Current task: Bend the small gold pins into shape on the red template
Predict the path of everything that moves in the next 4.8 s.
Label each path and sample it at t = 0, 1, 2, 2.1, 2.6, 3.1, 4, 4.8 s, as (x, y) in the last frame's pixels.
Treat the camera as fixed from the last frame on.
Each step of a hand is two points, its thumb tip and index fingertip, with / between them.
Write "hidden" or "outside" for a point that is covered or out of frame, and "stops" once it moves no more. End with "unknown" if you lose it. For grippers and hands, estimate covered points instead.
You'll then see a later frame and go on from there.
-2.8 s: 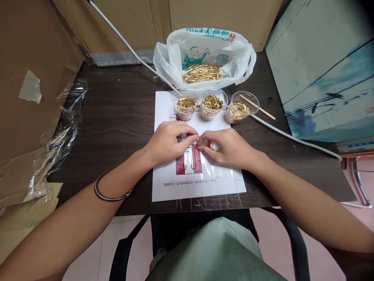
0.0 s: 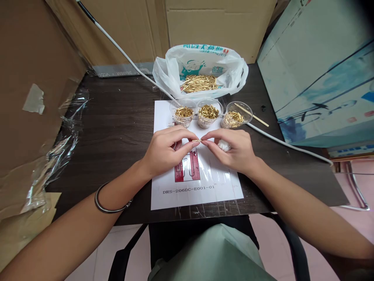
small gold pin: hidden hidden (189, 129) (191, 133) (197, 143) hidden hidden hidden
small gold pin tip: hidden hidden hidden hidden hidden hidden (211, 104) (201, 148)
crumpled white tissue: (224, 145) (197, 83) (202, 122) (203, 129) (221, 144) (218, 102) (233, 103) (219, 145)
left hand: (198, 144)/(198, 142) (196, 144)/(198, 145) (190, 133)/(188, 141) (191, 135)/(189, 145) (196, 147)/(200, 147) (195, 143)/(196, 144) (194, 148)/(195, 149) (195, 149)/(196, 149)
right hand: (206, 144)/(203, 143) (188, 94)/(183, 96) (197, 126)/(194, 126) (199, 134)/(199, 134) (203, 145)/(200, 144) (209, 110)/(206, 110) (215, 106)/(214, 108) (207, 148)/(204, 150)

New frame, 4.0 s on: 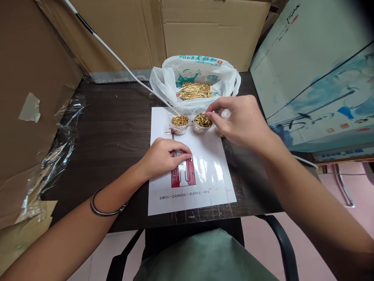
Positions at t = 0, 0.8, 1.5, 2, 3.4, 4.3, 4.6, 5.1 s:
small gold pin tip: (205, 114) (197, 154) hidden hidden hidden hidden hidden hidden
crumpled white tissue: (226, 114) (214, 151) (208, 153) (206, 151) (210, 153) (208, 155) stops
right hand: (209, 116)/(208, 118) (202, 155)/(200, 155) (199, 152)/(197, 151) (198, 151)/(196, 151) (197, 153)/(194, 154) (194, 155)/(194, 156) stops

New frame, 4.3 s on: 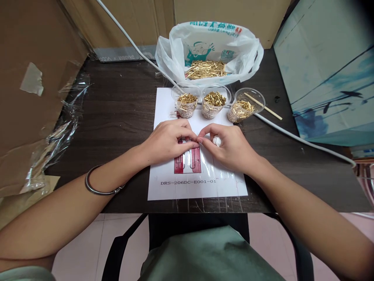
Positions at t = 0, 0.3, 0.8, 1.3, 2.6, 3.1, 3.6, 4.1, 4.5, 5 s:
crumpled white tissue: (217, 140) (216, 141) (217, 141) (217, 141) (212, 134) (208, 133) (205, 138) stops
right hand: (200, 139)/(200, 141) (200, 139)/(199, 141) (201, 140)/(200, 141) (200, 140)/(200, 141) (209, 140)/(203, 136) (204, 134)/(203, 139) (202, 140)/(203, 141) (202, 137)/(206, 145) (203, 139)/(204, 141) (202, 139)/(204, 141)

